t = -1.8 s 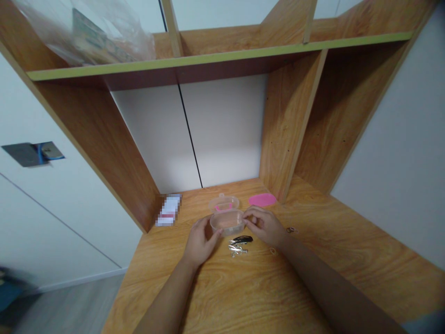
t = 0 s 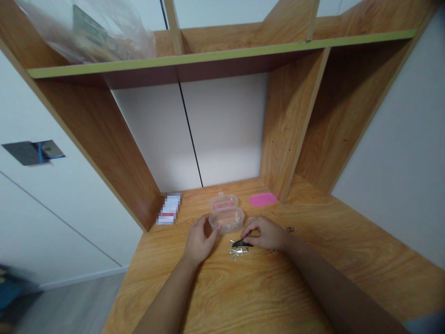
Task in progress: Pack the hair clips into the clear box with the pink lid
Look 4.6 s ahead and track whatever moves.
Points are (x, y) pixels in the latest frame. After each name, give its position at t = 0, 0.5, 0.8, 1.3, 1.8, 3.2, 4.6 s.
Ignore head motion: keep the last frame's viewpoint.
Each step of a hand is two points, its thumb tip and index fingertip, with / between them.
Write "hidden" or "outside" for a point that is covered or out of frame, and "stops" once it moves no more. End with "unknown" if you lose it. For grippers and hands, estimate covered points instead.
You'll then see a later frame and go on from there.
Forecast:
black hair clips: (243, 243) (243, 241) (242, 238) (240, 227) (237, 215) (228, 220) (228, 220)
right hand: (245, 242)/(241, 239) (255, 245)/(241, 237) (253, 241)/(241, 238) (245, 230)/(241, 228) (247, 215)/(242, 214) (243, 247)/(243, 244) (246, 252)/(242, 250)

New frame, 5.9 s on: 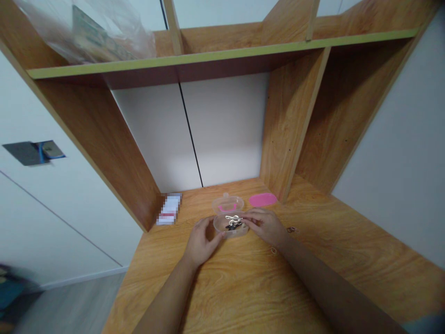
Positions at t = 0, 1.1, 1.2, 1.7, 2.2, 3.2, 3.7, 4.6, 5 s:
pink oval lid: (264, 199) (264, 199) (264, 199) (264, 199) (263, 200) (256, 209) (236, 214) (231, 221) (230, 220)
right hand: (243, 220)/(239, 218) (250, 211)/(246, 210) (255, 208)/(249, 205) (258, 214)/(254, 208) (259, 213)/(254, 203) (258, 213)/(260, 201) (242, 225)/(239, 213) (238, 229)/(232, 219) (238, 228)/(231, 217)

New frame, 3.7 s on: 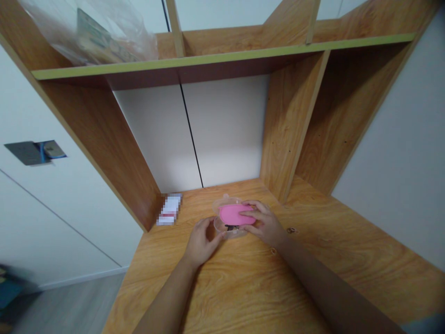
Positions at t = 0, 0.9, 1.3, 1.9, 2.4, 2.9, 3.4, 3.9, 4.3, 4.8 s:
pink oval lid: (236, 214) (231, 221) stops
left hand: (224, 232)/(220, 219) (224, 232)/(220, 219) (221, 231)/(218, 215) (218, 225)/(222, 217) (220, 224)/(221, 219) (219, 225)/(223, 221) (223, 228)/(225, 225) (221, 233)/(226, 224) (220, 233)/(220, 224) (219, 234)/(220, 232)
right hand: (242, 225)/(240, 213) (238, 230)/(232, 220) (238, 228)/(232, 218) (238, 229)/(232, 217) (238, 229)/(234, 223) (240, 230)/(234, 222) (243, 221)/(235, 220) (246, 222)/(241, 222) stops

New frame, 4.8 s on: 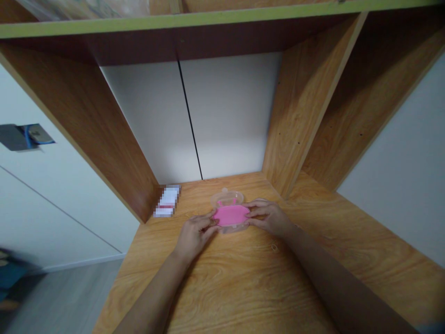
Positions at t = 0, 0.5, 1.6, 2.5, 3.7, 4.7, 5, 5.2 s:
small pale hair tie: (275, 246) (275, 246) (275, 246) (275, 246) (275, 246) (274, 248) (274, 248) (266, 240)
left hand: (219, 229)/(219, 226) (218, 229)/(218, 218) (220, 230)/(219, 220) (218, 221)/(214, 217) (223, 232)/(217, 210) stops
right hand: (247, 222)/(244, 218) (249, 222)/(246, 217) (247, 227)/(243, 218) (246, 231)/(247, 225) (263, 220)/(264, 218) (277, 248)/(273, 246) stops

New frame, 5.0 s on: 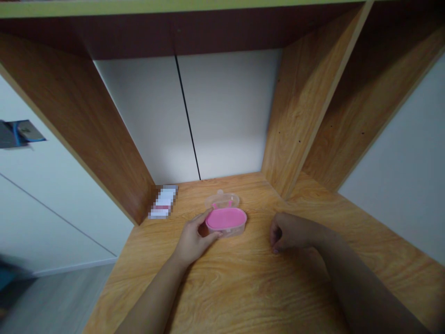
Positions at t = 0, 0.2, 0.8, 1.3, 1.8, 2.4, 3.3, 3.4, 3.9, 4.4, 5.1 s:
small pale hair tie: (275, 251) (266, 243) (239, 217) stops
small dark hair ties: (295, 228) (295, 228) (295, 228) (295, 228) (295, 228) (272, 229) (258, 230) stops
small translucent hair tie: hidden hidden hidden hidden hidden hidden (259, 220) (257, 216) (236, 218) stops
right hand: (279, 251)/(275, 249) (279, 251)/(274, 252) (240, 219)/(237, 220) (248, 208)/(244, 209) (283, 208)/(294, 221) (266, 214)/(271, 225) (260, 219)/(260, 221) (257, 214)/(257, 216) (238, 219)/(235, 220) (251, 209)/(249, 210) (256, 223)/(257, 225)

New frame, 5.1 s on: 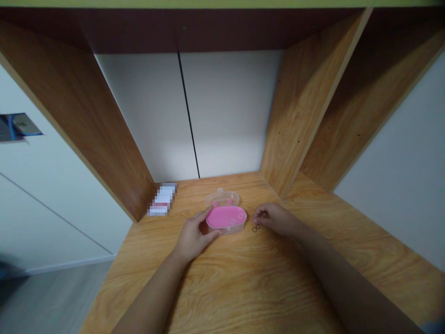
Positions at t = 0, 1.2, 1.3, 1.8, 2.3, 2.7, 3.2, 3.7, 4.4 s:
small dark hair ties: (257, 227) (256, 229) (255, 229) (252, 224) (240, 214) (238, 217) (231, 211) stops
right hand: (254, 221)/(256, 223) (255, 227)/(256, 229) (256, 229)/(256, 229) (252, 223)/(253, 226) (242, 213)/(241, 216) (241, 212)/(240, 217) (260, 215)/(261, 216) (262, 223)/(262, 226) (259, 220)/(260, 223)

